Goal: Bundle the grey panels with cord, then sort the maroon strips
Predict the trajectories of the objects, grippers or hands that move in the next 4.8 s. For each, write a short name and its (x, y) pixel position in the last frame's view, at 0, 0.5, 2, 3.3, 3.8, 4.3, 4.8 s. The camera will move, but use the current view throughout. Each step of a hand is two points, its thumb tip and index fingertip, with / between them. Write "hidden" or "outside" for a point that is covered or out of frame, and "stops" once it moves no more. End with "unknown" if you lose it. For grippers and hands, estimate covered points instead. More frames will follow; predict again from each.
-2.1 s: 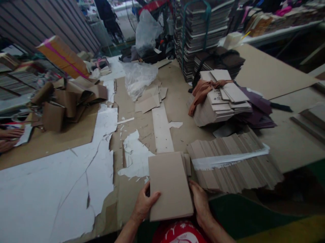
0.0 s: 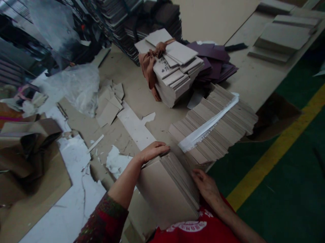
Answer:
stack of grey panels: (169, 189) (168, 188) (168, 190) (160, 169) stops
grey panel bundle tied with white strip: (213, 127) (213, 127) (213, 127) (213, 127) (210, 128) (205, 135) (195, 143)
left hand: (170, 148)/(165, 155) (167, 151)/(168, 154) (165, 148)/(164, 154) (132, 154)/(134, 153) (192, 140)/(171, 142) (187, 143)/(169, 146) (176, 153)/(161, 155)
right hand: (194, 174)/(192, 173) (188, 168)/(184, 164) (188, 171)/(180, 166) (265, 130)/(260, 126) (234, 89)/(224, 100) unknown

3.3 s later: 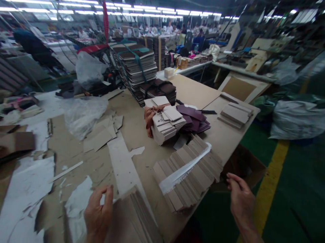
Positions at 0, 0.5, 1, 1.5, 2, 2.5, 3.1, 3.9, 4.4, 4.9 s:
grey panel bundle tied with white strip: (187, 173) (195, 167) (190, 175) (180, 182) (173, 181) (176, 182) (181, 184) stops
stack of maroon strips: hidden hidden hidden (204, 140) (204, 140) (204, 140) (206, 141) (205, 147) (205, 151) (212, 151)
left hand: (114, 188)/(114, 188) (174, 180)/(155, 180) (169, 183)/(152, 185) (157, 193)/(141, 195) unknown
right hand: (231, 179)/(229, 175) (209, 141)/(203, 147) unknown

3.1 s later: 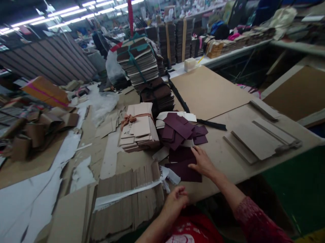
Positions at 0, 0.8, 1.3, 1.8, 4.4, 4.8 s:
stack of maroon strips: (185, 166) (180, 171) (182, 175) (186, 180) (182, 177) (186, 179)
left hand: (189, 199)/(185, 189) (188, 189)/(185, 183) unknown
right hand: (191, 166)/(191, 149) (188, 176)/(189, 170) (196, 190)/(187, 177) (180, 130)/(183, 121) (185, 180)/(178, 172) (181, 141)/(170, 127)

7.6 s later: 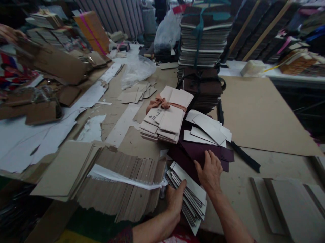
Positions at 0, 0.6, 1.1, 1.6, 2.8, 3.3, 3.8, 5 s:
stack of maroon strips: hidden (189, 195) (188, 196) (188, 195) (188, 196) (188, 196) (186, 190) (182, 190)
right hand: (198, 160)/(204, 152) (196, 171)/(194, 165) (195, 172)/(195, 164) (200, 162)/(210, 154) (189, 172)/(195, 164) (187, 173)/(194, 165) (195, 186)/(197, 177) (188, 197)/(188, 180)

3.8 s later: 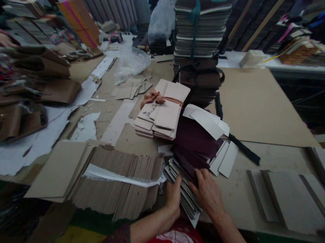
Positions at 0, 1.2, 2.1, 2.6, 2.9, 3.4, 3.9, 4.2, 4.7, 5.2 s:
stack of maroon strips: (185, 186) (180, 186) (182, 189) (183, 188) (182, 188) (182, 178) (183, 182) (182, 183) (188, 192) (186, 185)
left hand: (180, 175)/(178, 173) (184, 182)/(171, 176) (183, 181)/(170, 174) (184, 181)/(171, 173) (185, 181)/(172, 172) (187, 176)/(169, 170) unknown
right hand: (193, 181)/(195, 172) (187, 192)/(186, 176) (195, 177)/(193, 172) (202, 191)/(198, 181) (196, 195)/(193, 175) (193, 187)/(196, 169) (187, 194)/(199, 173) (187, 193)/(198, 172) (194, 196)/(194, 173) (191, 199)/(192, 177)

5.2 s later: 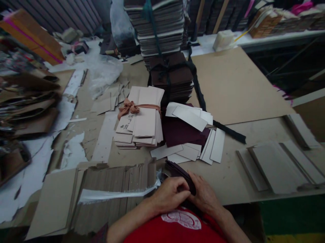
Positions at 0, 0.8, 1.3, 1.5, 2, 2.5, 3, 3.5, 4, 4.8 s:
stack of maroon strips: (181, 182) (183, 186) (190, 190) (191, 190) (191, 190) (191, 188) (188, 190) (191, 189) stops
small bunch of white-backed maroon strips: (213, 145) (213, 145) (212, 144) (213, 144) (221, 147) (196, 174) hidden hidden hidden hidden
white-backed maroon strip: (166, 151) (166, 151) (166, 151) (166, 151) (166, 151) (166, 151) (164, 153) (164, 153) (192, 148) (182, 169)
left hand: (188, 196)/(189, 195) (176, 197)/(190, 175) (183, 206)/(189, 174) (184, 205)/(189, 174) (189, 190)/(189, 176) (192, 191)/(187, 168) (192, 192)/(189, 167) (192, 191)/(188, 168) (192, 192)/(187, 172) (190, 191)/(187, 173)
right hand: (189, 193)/(188, 172) (189, 194)/(188, 173) (211, 144)/(219, 138) (205, 146)/(215, 138) (222, 157)/(220, 146) (187, 167)/(185, 171) (162, 153)/(160, 153) (162, 153)/(159, 154) (189, 141)/(189, 140) (183, 165)/(182, 169)

